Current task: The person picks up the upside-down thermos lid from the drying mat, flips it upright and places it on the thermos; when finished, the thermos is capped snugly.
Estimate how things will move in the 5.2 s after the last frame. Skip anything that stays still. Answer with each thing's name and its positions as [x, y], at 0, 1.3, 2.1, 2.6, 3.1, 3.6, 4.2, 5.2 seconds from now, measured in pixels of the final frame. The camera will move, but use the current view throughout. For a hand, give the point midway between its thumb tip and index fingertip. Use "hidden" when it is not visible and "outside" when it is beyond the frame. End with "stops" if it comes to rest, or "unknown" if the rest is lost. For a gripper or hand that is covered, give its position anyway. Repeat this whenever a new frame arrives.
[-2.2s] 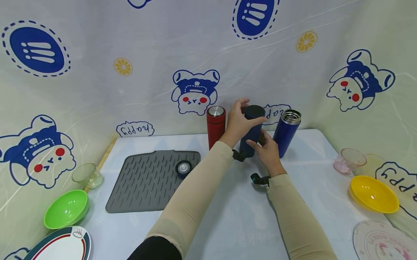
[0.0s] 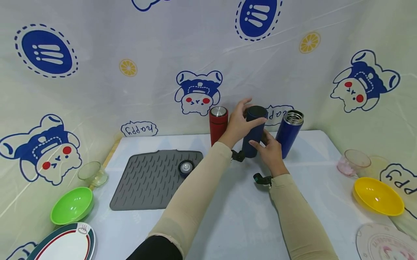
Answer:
glossy blue thermos lid with black top: [186, 168] hidden [187, 167] [187, 167] [192, 156] [206, 151] [219, 147] [224, 143]
left hand: [257, 108] [220, 138] [188, 165] [188, 167] [194, 156] [208, 151] [219, 148] [218, 140]

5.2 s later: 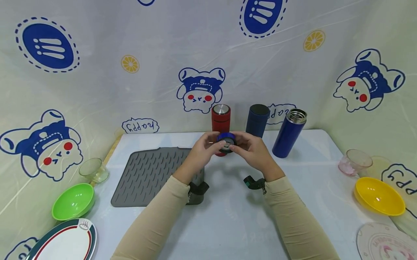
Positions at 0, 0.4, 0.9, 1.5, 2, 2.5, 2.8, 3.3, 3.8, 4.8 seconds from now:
glossy blue thermos lid with black top: [227, 142] [225, 144] [227, 143] [235, 139] [254, 133] [280, 115] [293, 102] [296, 101] [300, 105] [299, 112]
left hand: [221, 138] [223, 138] [225, 141] [235, 137] [252, 131] [280, 114] [291, 101] [296, 98] [301, 102] [300, 109]
right hand: [229, 141] [228, 143] [230, 141] [240, 137] [260, 132] [289, 115] [302, 103] [311, 101] [310, 120] [291, 135]

